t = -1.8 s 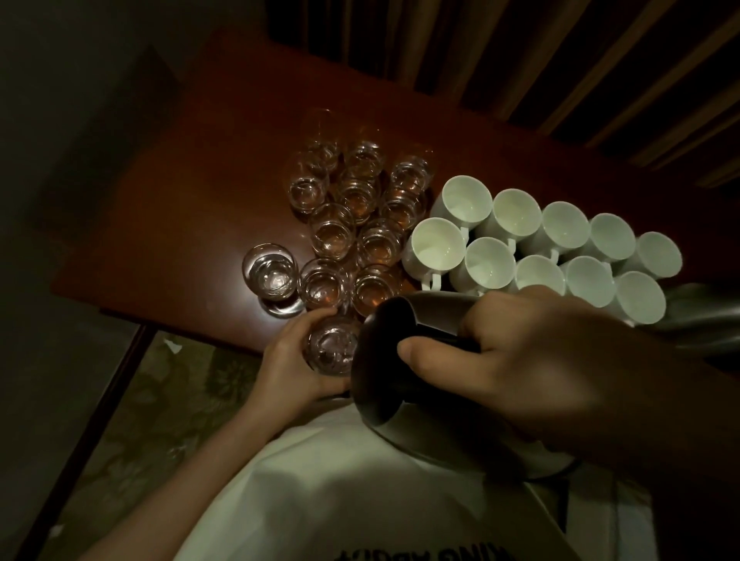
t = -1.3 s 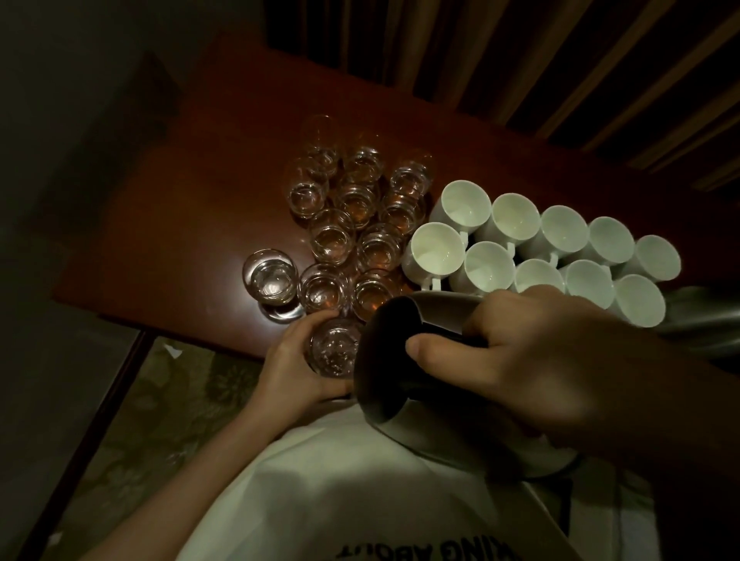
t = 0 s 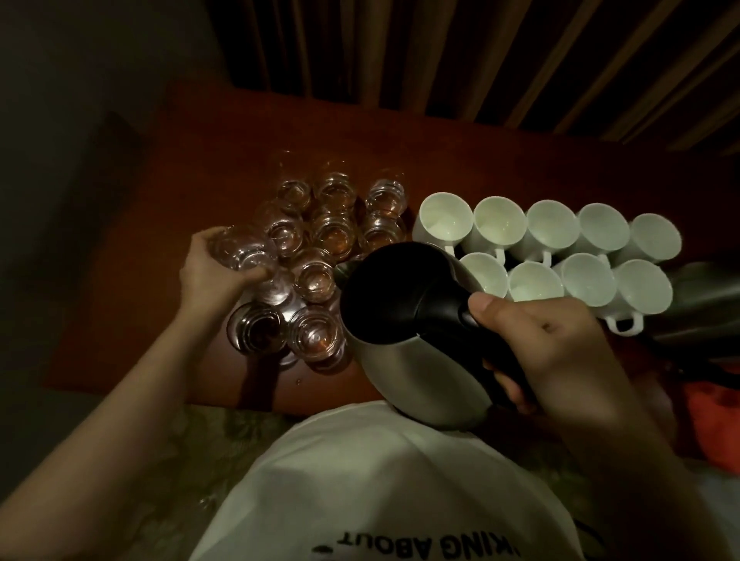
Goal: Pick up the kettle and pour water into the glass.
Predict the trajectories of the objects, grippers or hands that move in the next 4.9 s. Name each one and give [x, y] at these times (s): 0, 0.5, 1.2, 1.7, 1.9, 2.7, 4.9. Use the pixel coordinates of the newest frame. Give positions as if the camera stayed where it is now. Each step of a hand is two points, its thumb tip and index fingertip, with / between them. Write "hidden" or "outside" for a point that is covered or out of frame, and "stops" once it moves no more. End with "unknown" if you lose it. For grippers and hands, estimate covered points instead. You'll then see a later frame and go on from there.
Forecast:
steel kettle with black lid and handle: [422, 332] [424, 316] [430, 308] [442, 324] [450, 337] [486, 374] [488, 333]
clear drinking glass: [244, 254] [264, 273] stops
clear drinking glass: [283, 231] [283, 231] [277, 223] [264, 209] [298, 259] [359, 315] [346, 295]
left hand: [272, 270]/[224, 225] [282, 294]/[250, 249] [297, 239]/[262, 196] [298, 236]/[246, 174] [326, 292]/[288, 219] [370, 360]/[366, 280] [362, 343]/[353, 261]
right hand: [468, 295]/[508, 375] [459, 276]/[510, 357] [461, 274]/[518, 352] [481, 287]/[531, 359] [487, 306]/[540, 367] [483, 329]/[543, 384] [501, 232]/[481, 332]

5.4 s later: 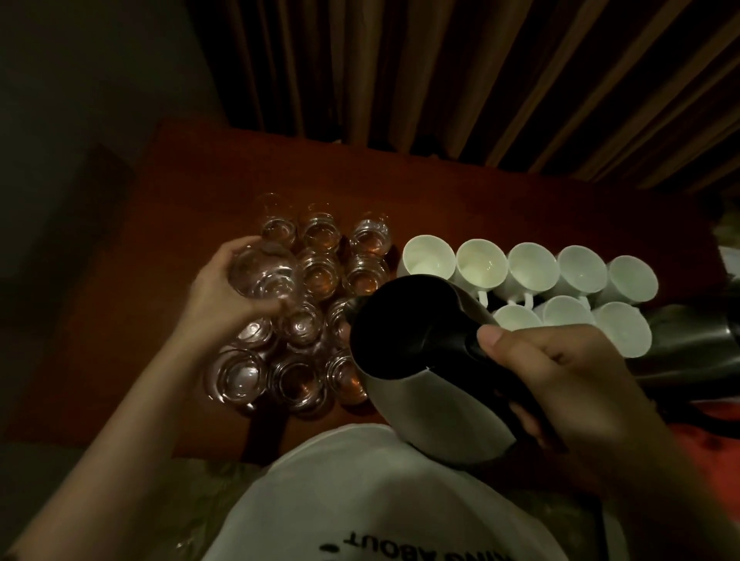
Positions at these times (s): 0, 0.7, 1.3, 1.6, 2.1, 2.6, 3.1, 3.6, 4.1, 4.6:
steel kettle with black lid and handle: [434, 368] [433, 351] [420, 346] [418, 343] [419, 343] [438, 352] [466, 377] [459, 552] outside outside
clear drinking glass: [276, 220] [276, 220] [276, 220] [272, 219] [259, 218] [265, 230] [328, 339] [325, 436] [336, 466] [355, 452]
left hand: [289, 308]/[263, 237] [282, 283]/[250, 237] [287, 283]/[252, 237] [294, 241]/[248, 198] [279, 232]/[239, 198] [298, 261]/[253, 196] [355, 384]/[324, 300] [352, 483]/[327, 396] [366, 510]/[341, 419] [372, 494]/[355, 412]
right hand: [464, 325]/[527, 404] [450, 322]/[524, 398] [435, 319]/[501, 386] [453, 321]/[496, 379] [428, 320]/[507, 381] [455, 305]/[520, 387] [524, 348]/[536, 406] [462, 532]/[541, 539] [444, 535]/outside [415, 491]/[493, 535]

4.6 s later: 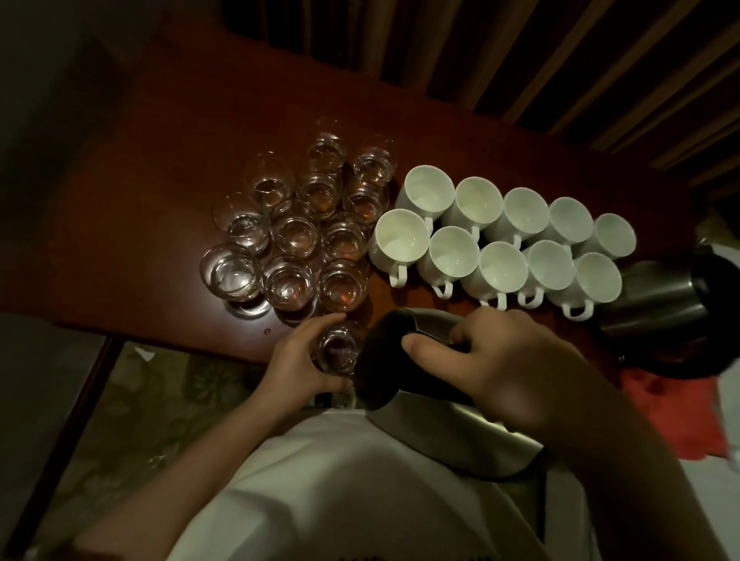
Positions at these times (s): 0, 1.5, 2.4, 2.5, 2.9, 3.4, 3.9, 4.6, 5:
steel kettle with black lid and handle: [442, 396] [424, 397] [426, 389] [431, 389] [430, 391] [436, 396] stops
right hand: [404, 332]/[465, 381] [384, 331]/[438, 377] [375, 328]/[426, 368] [376, 325]/[425, 362] [373, 321]/[414, 348] [370, 324]/[429, 358] [367, 322]/[424, 356] stops

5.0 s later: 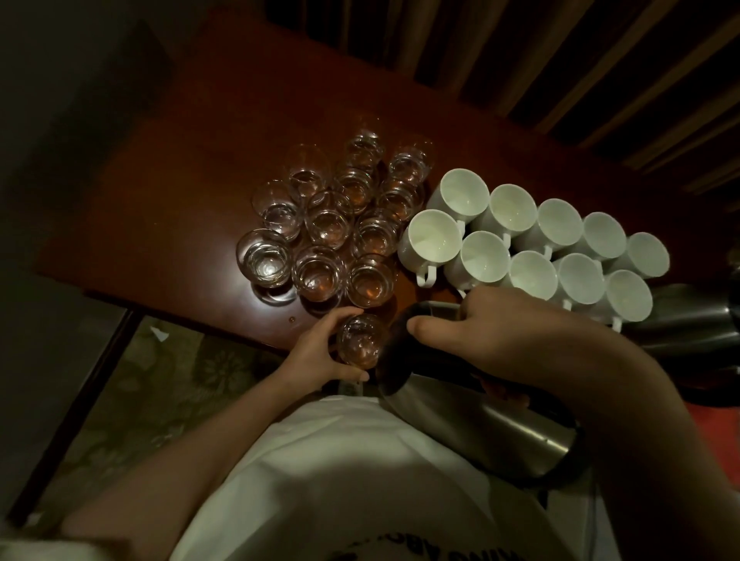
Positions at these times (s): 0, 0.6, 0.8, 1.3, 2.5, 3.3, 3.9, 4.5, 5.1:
steel kettle with black lid and handle: [474, 394] [473, 396] [474, 396] [473, 395] [465, 394] [450, 367] [449, 280] [453, 132] [451, 96]
clear drinking glass: [361, 340] [360, 341] [361, 341] [360, 341] [361, 341] [360, 331] [325, 261] [329, 107] [321, 118]
left hand: [371, 379]/[365, 311] [370, 378]/[365, 311] [369, 379]/[364, 311] [371, 378]/[366, 310] [372, 380]/[367, 312] [373, 374]/[370, 306] [340, 301]/[326, 223] [359, 143]/[325, 75] [330, 134]/[312, 88]
right hand: [408, 315]/[463, 351] [406, 317]/[464, 351] [407, 317]/[463, 350] [406, 317]/[460, 349] [411, 328]/[461, 371] [490, 338]/[503, 409] [547, 279]/[512, 354] [539, 110]/[496, 167] [522, 60]/[474, 133]

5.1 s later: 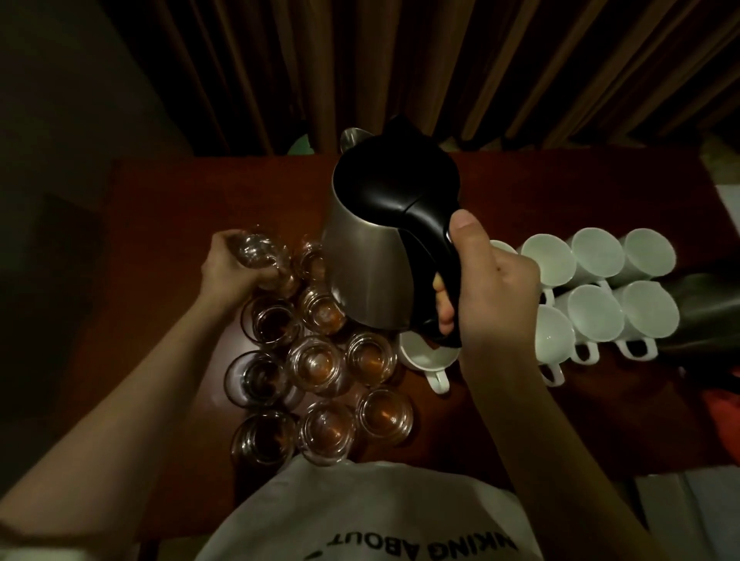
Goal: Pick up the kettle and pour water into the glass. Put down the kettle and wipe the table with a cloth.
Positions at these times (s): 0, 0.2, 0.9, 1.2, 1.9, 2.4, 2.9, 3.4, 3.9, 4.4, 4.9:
steel kettle with black lid and handle: [391, 234] [400, 236] [450, 276] [577, 324] outside outside outside outside outside outside hidden
clear drinking glass: [261, 256] [268, 265] stops
red cloth: [724, 419] [724, 419] [724, 419] [724, 419] [724, 419] [724, 419] [724, 419] [724, 419] outside [725, 440] [642, 437]
left hand: [277, 274]/[240, 231] [288, 285]/[249, 249] [359, 271]/[344, 253] [486, 337]/[475, 323] outside outside outside outside outside [646, 466]/[643, 457] [586, 487]/[575, 477]
right hand: [460, 212]/[435, 288] [467, 217]/[445, 294] [523, 277]/[499, 340] [680, 345]/[643, 400] outside outside outside outside [710, 414]/[737, 375] [676, 445]/[689, 405] [591, 440]/[602, 402]

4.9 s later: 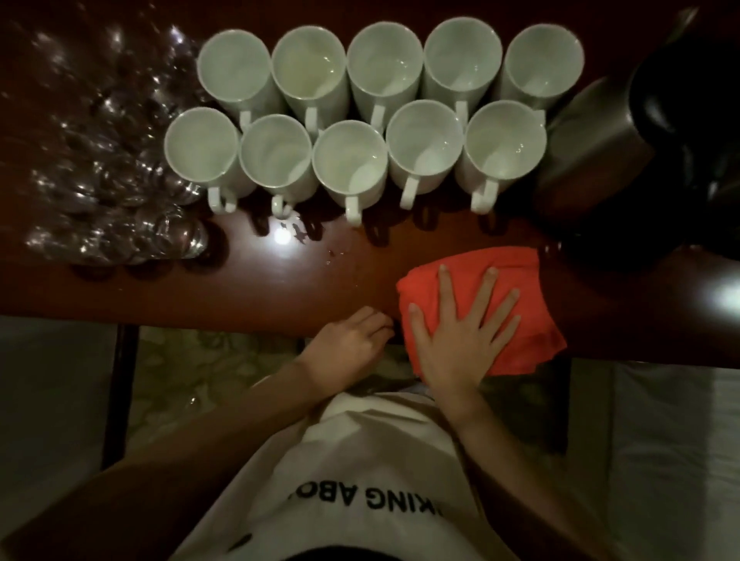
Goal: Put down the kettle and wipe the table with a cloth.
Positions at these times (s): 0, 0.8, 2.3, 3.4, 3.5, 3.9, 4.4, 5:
red cloth: [478, 310] [330, 284] [194, 316] [293, 292] [305, 285] [357, 283] [464, 293] [621, 324]
left hand: [382, 343]/[387, 336] [241, 350]/[252, 340] [81, 329]/[88, 313] [207, 308]/[217, 266] [221, 301]/[228, 264] [284, 288]/[289, 254] [398, 293]/[397, 269] [559, 340]/[555, 307]
right hand: [413, 303]/[446, 267] [266, 289]/[288, 250] [132, 330]/[143, 297] [234, 259]/[283, 249] [248, 254]/[292, 240] [306, 247]/[350, 239] [423, 250]/[462, 247] [586, 286]/[614, 283]

